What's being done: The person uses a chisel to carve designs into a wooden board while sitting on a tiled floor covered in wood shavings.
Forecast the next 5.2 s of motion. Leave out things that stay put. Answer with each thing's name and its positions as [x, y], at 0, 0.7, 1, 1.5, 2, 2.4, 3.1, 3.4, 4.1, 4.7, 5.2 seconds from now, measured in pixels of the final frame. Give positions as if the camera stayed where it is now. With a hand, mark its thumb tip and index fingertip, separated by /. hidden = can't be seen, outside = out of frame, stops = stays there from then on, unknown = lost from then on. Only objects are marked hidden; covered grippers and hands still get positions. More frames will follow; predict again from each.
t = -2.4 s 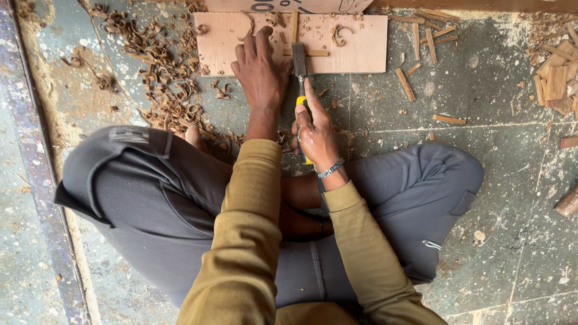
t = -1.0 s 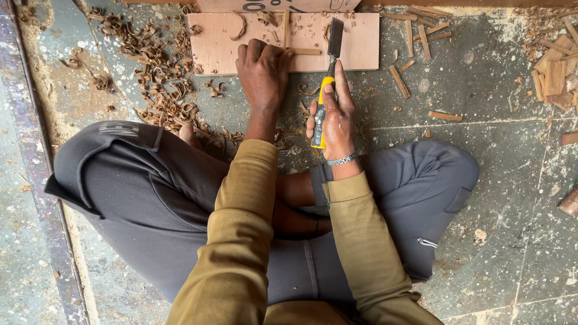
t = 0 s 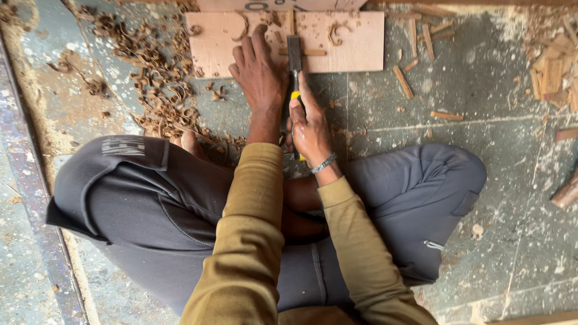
yellow-handled chisel: [296, 96] [297, 94] [297, 96] [301, 77] [308, 85] [326, 78] [323, 78] [320, 83] [297, 76] [339, 73] [322, 78]
left hand: [292, 51]/[262, 25] [288, 57]/[256, 20] [287, 57]/[254, 17] [297, 56]/[257, 17] [299, 57]/[270, 19] [294, 37]/[281, 39] [286, 47]/[277, 55] [298, 48]/[277, 50] [291, 53]/[258, 19] [290, 41]/[287, 33] [295, 50]/[281, 52]
right hand: [292, 100]/[303, 72] [292, 92]/[301, 62] [294, 85]/[302, 56] [300, 79]/[306, 53] [305, 90]/[315, 60] [324, 79]/[335, 51] [321, 80]/[332, 50] [316, 87]/[325, 57] [295, 75]/[299, 49] [345, 68]/[351, 48] [321, 79]/[328, 51]

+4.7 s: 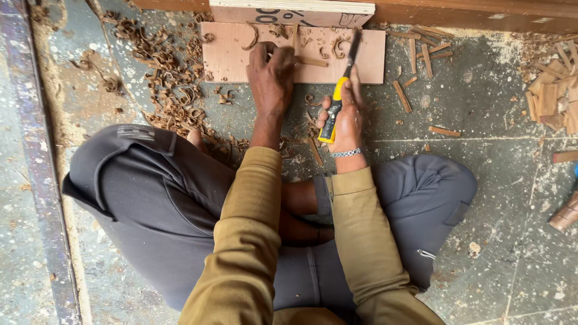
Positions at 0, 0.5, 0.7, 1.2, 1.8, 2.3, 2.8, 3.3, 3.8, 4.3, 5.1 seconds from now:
yellow-handled chisel: [341, 86] [325, 89] [314, 103] [302, 113] [302, 103] [301, 100] [301, 81] [323, 81] [302, 93] [347, 99] [302, 127]
thin wooden strip: [296, 41] [294, 42] [295, 43] [297, 42] [297, 41] [296, 39] [295, 41] [295, 44] [294, 34] [290, 40] [380, 37]
left hand: [297, 54]/[294, 46] [301, 63]/[287, 63] [300, 70]/[273, 57] [290, 74]/[268, 44] [288, 72]/[264, 37] [286, 73]/[263, 36] [296, 75]/[267, 41] [304, 71]/[263, 36] [293, 69]/[265, 33] [289, 45]/[280, 35] [383, 49]/[376, 40]
right hand: [347, 81]/[354, 63] [323, 89]/[332, 64] [310, 107]/[318, 79] [298, 114]/[307, 88] [301, 101]/[305, 77] [300, 104]/[307, 81] [298, 91]/[304, 67] [326, 78]/[331, 55] [298, 88]/[303, 62] [349, 100]/[356, 74] [288, 133]/[287, 111]

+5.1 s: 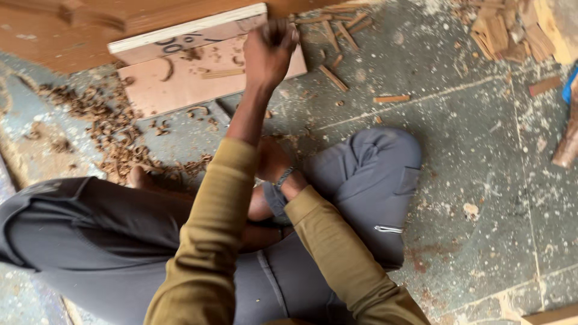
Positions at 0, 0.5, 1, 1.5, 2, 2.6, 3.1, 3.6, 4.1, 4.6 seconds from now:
yellow-handled chisel: [242, 134] [234, 141] [239, 135] [243, 139] [248, 134] [258, 125] [273, 94] [261, 124] [255, 126] [248, 127]
thin wooden strip: [391, 98] [391, 98] [370, 74] [229, 52] [193, 51] [211, 57] [225, 60] stops
left hand: [297, 37]/[288, 31] [363, 100]/[372, 94] [358, 94]/[380, 54] [228, 65]/[210, 17] [182, 50]/[186, 51] [211, 71]/[206, 68] [240, 87]/[196, 71] [243, 86]/[185, 68] [237, 87]/[184, 66] [237, 89]/[182, 69]
right hand: [229, 143]/[222, 124] [224, 142]/[221, 115] [225, 137]/[227, 122] [242, 147]/[238, 118] [247, 142]/[243, 112] [253, 133]/[253, 103] [271, 117]/[279, 89] [262, 137]/[267, 110] [255, 140]/[257, 112] [249, 136]/[251, 108]

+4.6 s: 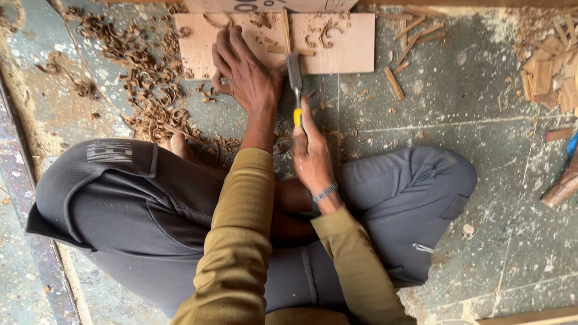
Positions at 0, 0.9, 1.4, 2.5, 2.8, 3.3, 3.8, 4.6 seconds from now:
yellow-handled chisel: [298, 115] [302, 116] [298, 112] [335, 88] [332, 86] [327, 88] [325, 92] [307, 114]
left hand: [284, 67]/[235, 31] [286, 69]/[239, 26] [292, 58]/[234, 24] [296, 62]/[255, 14] [288, 44]/[283, 37] [286, 50]/[270, 52] [289, 54]/[275, 59] [284, 61]/[264, 43]
right hand: [297, 125]/[305, 95] [302, 128]/[308, 99] [299, 123]/[307, 95] [338, 99]/[344, 71] [332, 99]/[340, 68] [325, 104]/[333, 74] [322, 109]/[331, 81] [306, 135]/[316, 102]

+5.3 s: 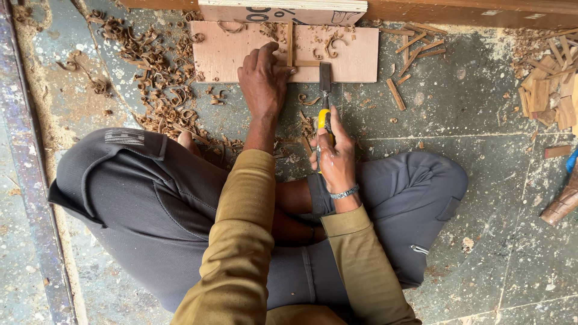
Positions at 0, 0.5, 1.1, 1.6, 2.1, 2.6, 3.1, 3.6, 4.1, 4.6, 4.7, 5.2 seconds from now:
yellow-handled chisel: [324, 116] [332, 115] [299, 123] [293, 109] [295, 109] [293, 88] [297, 95] [337, 97] [328, 101] [324, 104] [320, 107] [305, 122]
thin wooden strip: [290, 44] [290, 43] [292, 44] [294, 39] [293, 40] [292, 27] [292, 33] [290, 42] [286, 41] [288, 43] stops
left hand: [292, 68]/[276, 46] [293, 71]/[266, 40] [287, 71]/[261, 38] [285, 70]/[262, 41] [287, 67]/[259, 36] [270, 64]/[259, 31] [288, 74]/[259, 36] [290, 63]/[284, 41] [289, 62]/[279, 62] [291, 69]/[271, 60] [292, 71]/[269, 56] [289, 71]/[266, 44]
right hand: [321, 131]/[332, 106] [324, 132]/[338, 106] [296, 138]/[307, 109] [292, 121]/[304, 92] [295, 119]/[301, 91] [296, 109]/[302, 75] [300, 106]/[304, 75] [338, 110]/[346, 87] [327, 112]/[336, 87] [315, 122]/[331, 93] [311, 128]/[327, 97] [300, 139]/[312, 110]

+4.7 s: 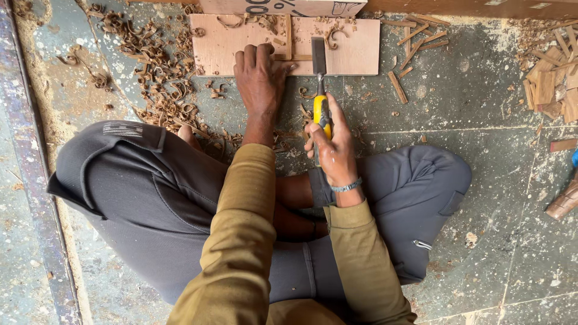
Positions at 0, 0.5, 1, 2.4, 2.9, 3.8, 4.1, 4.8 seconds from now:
yellow-handled chisel: [321, 101] [306, 116] [298, 115] [296, 91] [305, 76] [319, 104] [306, 115] [299, 107]
left hand: [293, 65]/[269, 50] [289, 65]/[267, 38] [289, 62]/[264, 36] [283, 60]/[259, 25] [292, 64]/[275, 33] [291, 64]/[267, 43] [289, 64]/[265, 37] [291, 65]/[262, 34]
right hand: [312, 122]/[328, 91] [301, 133]/[312, 104] [294, 131]/[306, 103] [295, 97]/[303, 68] [313, 81]/[313, 61] [309, 125]/[326, 91] [302, 134]/[313, 103] [293, 121]/[306, 94]

